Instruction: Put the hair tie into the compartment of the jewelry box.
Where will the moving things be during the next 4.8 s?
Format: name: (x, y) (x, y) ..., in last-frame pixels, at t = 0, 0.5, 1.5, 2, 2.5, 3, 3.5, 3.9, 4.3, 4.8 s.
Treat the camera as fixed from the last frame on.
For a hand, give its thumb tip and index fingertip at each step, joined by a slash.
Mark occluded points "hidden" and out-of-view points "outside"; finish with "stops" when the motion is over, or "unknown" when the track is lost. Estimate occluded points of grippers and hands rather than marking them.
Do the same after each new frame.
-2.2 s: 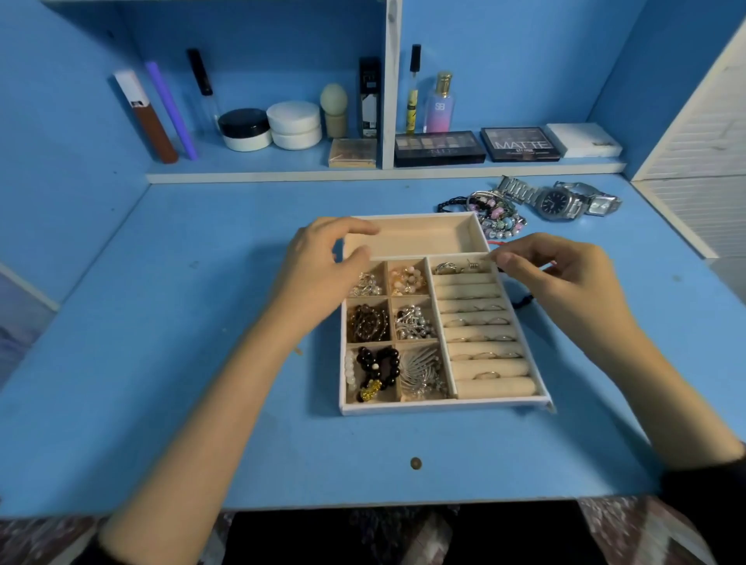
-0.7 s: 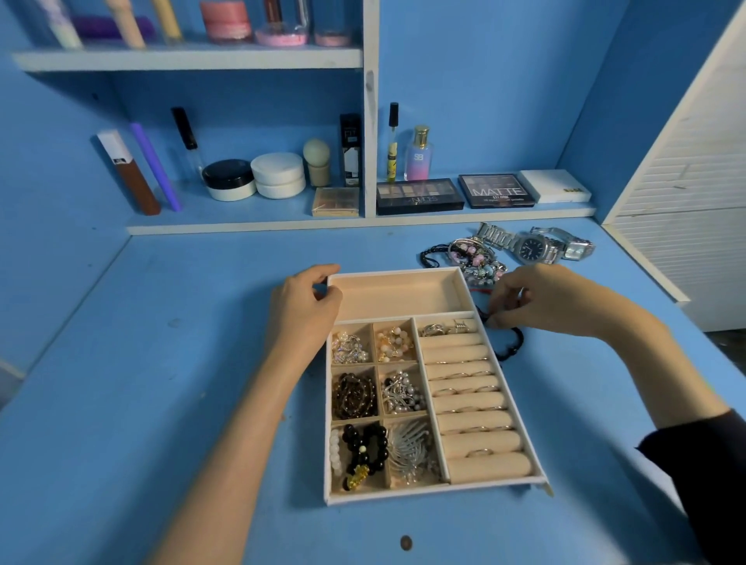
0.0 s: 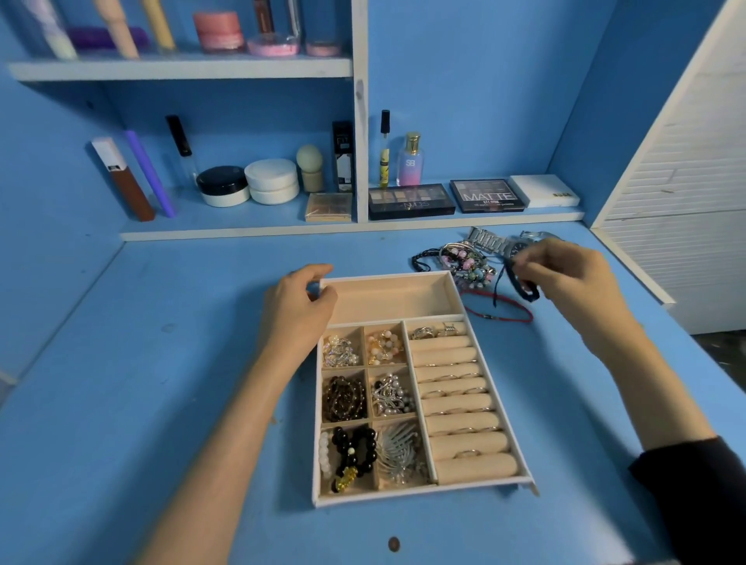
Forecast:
black cord bracelet: (520, 281) (543, 270) (496, 269) (400, 276) (352, 305) stops
red string bracelet: (498, 306) (519, 309) (383, 291) (364, 306) (372, 312) stops
left hand: (329, 285)/(332, 258) (495, 301)/(497, 289) (364, 280)/(372, 283) (339, 285)/(347, 284) (304, 263)/(320, 255) (303, 260)/(317, 251) (301, 261)/(316, 252) (301, 263)/(316, 253) (316, 263)/(333, 252) (426, 243)/(441, 242)
right hand: (516, 267)/(512, 267) (542, 263)/(538, 260) (495, 260)/(491, 258) (403, 254)/(397, 255) (372, 285)/(365, 282) (382, 283)/(358, 279) (379, 290)/(369, 291) (396, 297)/(368, 313) (426, 276)/(407, 283) (486, 282)/(469, 268)

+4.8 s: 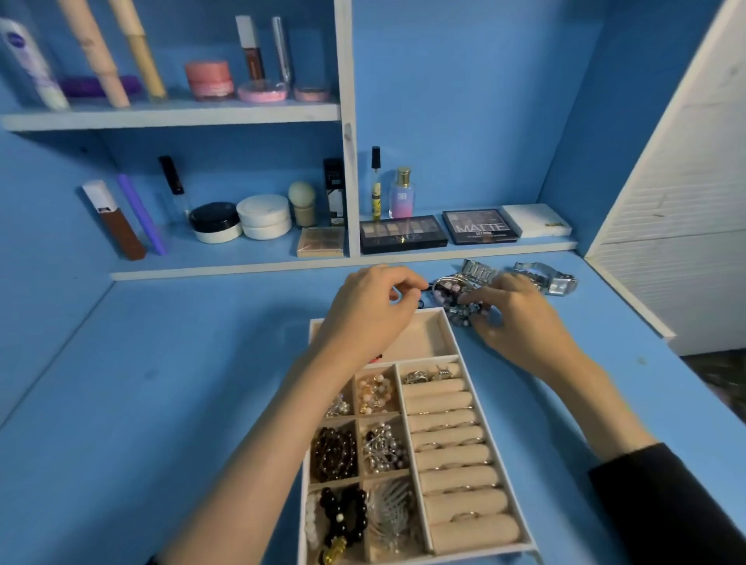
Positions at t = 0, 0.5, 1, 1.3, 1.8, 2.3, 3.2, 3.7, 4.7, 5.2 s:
silver charm bangle: (455, 292) (465, 295) (490, 264) (494, 262) (506, 257) (491, 259) (395, 288) (364, 308) (332, 341) (328, 347)
pink bead bracelet: (459, 308) (459, 308) (459, 308) (482, 311) (479, 284) (436, 267) (352, 339) (353, 341) (342, 344) (342, 344)
left hand: (417, 283)/(433, 282) (432, 289)/(446, 290) (451, 296)/(461, 289) (468, 312)/(465, 310) (477, 250)/(480, 252) (439, 227)/(445, 224) (335, 314)/(340, 317) (333, 325)/(329, 317) (304, 309)/(310, 302) (303, 308)/(310, 303)
right hand: (481, 318)/(464, 303) (469, 320)/(470, 308) (511, 266)/(514, 266) (514, 265)/(515, 264) (526, 260)/(526, 261) (511, 263)/(513, 263) (424, 285)/(428, 283) (394, 297)/(396, 299) (364, 320)/(374, 328) (347, 325)/(359, 303)

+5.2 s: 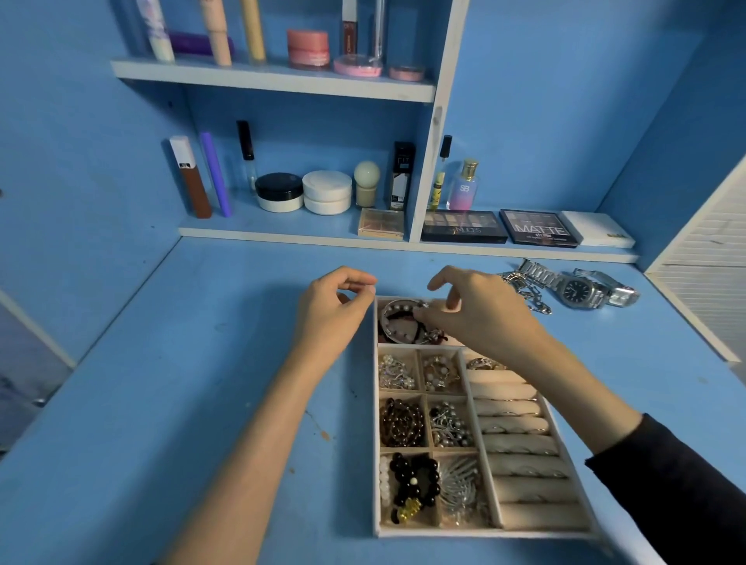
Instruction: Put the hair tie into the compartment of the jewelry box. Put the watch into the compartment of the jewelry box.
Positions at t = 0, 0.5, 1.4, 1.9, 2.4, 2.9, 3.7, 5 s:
silver charm bangle: (406, 322) (402, 322) (452, 322) stops
black bead bracelet: (492, 295) (492, 295) (492, 295) (500, 292) (503, 252) (459, 281) (418, 323) (418, 317)
silver link chain: (527, 292) (527, 292) (527, 292) (527, 292) (527, 292) (525, 289) (586, 214) (566, 135)
left hand: (372, 284)/(380, 280) (371, 284)/(379, 278) (473, 264)/(484, 259) (478, 275)/(475, 284) (493, 230)/(490, 230) (445, 260)/(445, 259) (408, 300)/(402, 301) (506, 49)/(518, 46)
right hand: (414, 305)/(425, 286) (391, 324)/(397, 309) (545, 293)/(537, 286) (549, 295)/(541, 286) (532, 279)/(518, 253) (534, 276)/(533, 272) (595, 171)/(590, 180) (600, 135)/(612, 137)

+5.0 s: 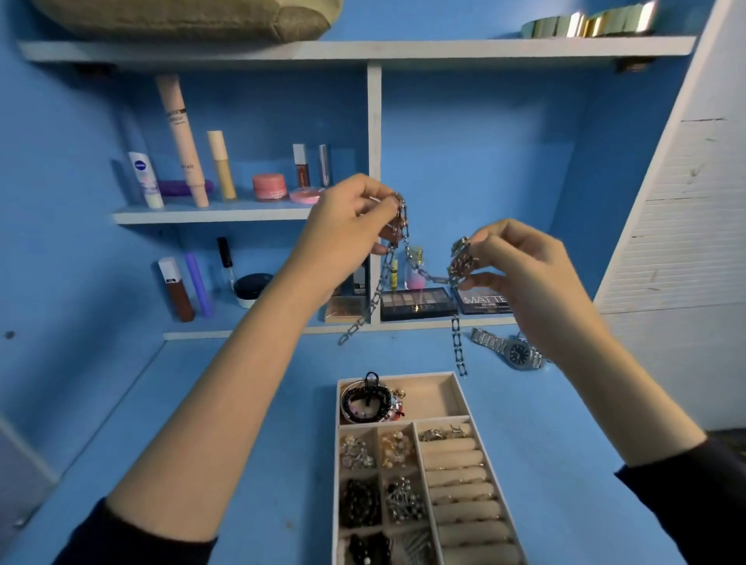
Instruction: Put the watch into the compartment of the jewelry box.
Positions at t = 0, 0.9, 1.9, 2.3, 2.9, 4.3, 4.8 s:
silver link chain: (417, 270) (403, 365) (404, 404) stops
round dark-faced steel watch: (519, 353) (519, 353) (519, 353) (519, 353) (530, 347) (370, 322) (371, 322)
left hand: (393, 199)/(400, 199) (396, 274)/(399, 280) (407, 374)/(403, 378) (436, 360)/(438, 367) (501, 361)/(499, 328) (364, 320)/(356, 296) (386, 327)/(378, 310)
right hand: (470, 249)/(472, 254) (437, 366)/(427, 365) (477, 371)/(464, 368) (522, 355)/(510, 352) (506, 351)/(518, 353) (380, 357)/(380, 317) (408, 337)/(404, 352)

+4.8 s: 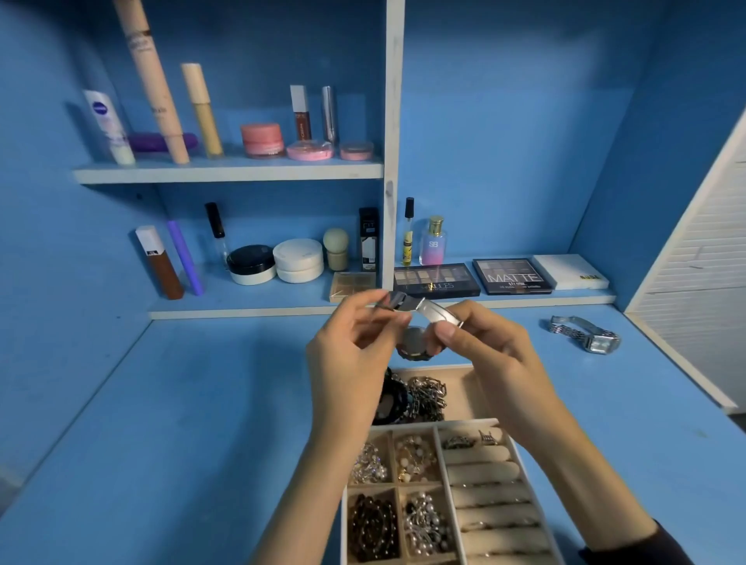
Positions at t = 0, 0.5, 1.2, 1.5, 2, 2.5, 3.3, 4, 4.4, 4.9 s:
round dark-faced steel watch: (414, 334) (456, 357) (439, 352) (451, 339) (444, 346) (455, 356) (456, 356) (451, 387) (453, 385) hidden
left hand: (406, 313)/(396, 291) (425, 327)/(420, 292) (430, 307)/(444, 297) (414, 310)/(434, 299) (428, 325)/(437, 303) (459, 336)/(450, 339) (436, 344)/(423, 324) (431, 364)/(421, 371) (430, 365)/(419, 358) (550, 342)/(552, 345)
right hand: (436, 328)/(430, 346) (462, 318)/(482, 346) (442, 324)/(434, 344) (471, 312)/(458, 323) (463, 316)/(453, 329) (462, 319)/(448, 326) (476, 359)/(465, 353) (471, 377)/(463, 377) (475, 375)/(469, 373) (593, 344)/(581, 311)

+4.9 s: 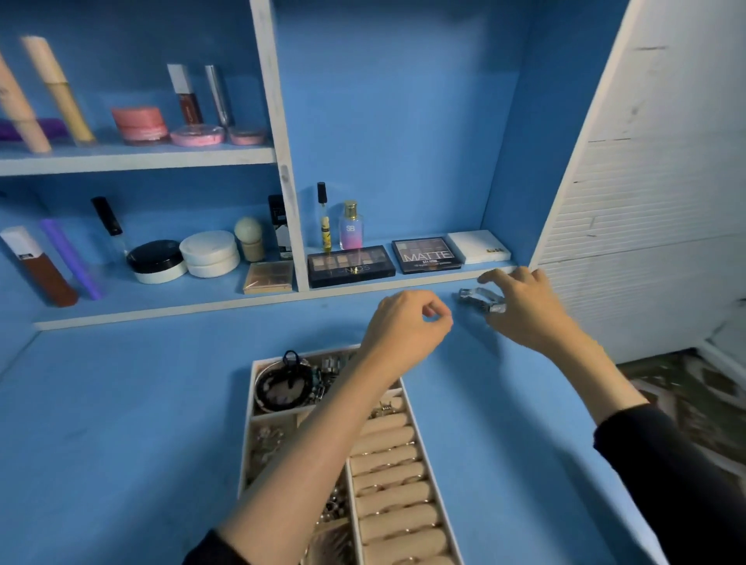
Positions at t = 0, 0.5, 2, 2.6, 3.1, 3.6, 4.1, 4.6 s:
square-faced silver watch: (487, 303) (464, 299) (302, 302) (317, 311) (338, 311) (334, 337) (311, 341) (325, 316)
left hand: (446, 312)/(449, 314) (436, 311)/(443, 251) (297, 297)/(293, 288) (336, 312)/(326, 299) (315, 308)/(316, 300) (341, 324)/(338, 278) (304, 303)/(313, 278) (307, 316)/(305, 283)
right hand: (492, 311)/(483, 281) (453, 290)/(455, 294) (329, 313)/(338, 326) (334, 314)/(328, 326) (354, 303)/(343, 314) (349, 321)/(340, 335) (317, 370)/(313, 326) (344, 321)/(348, 328)

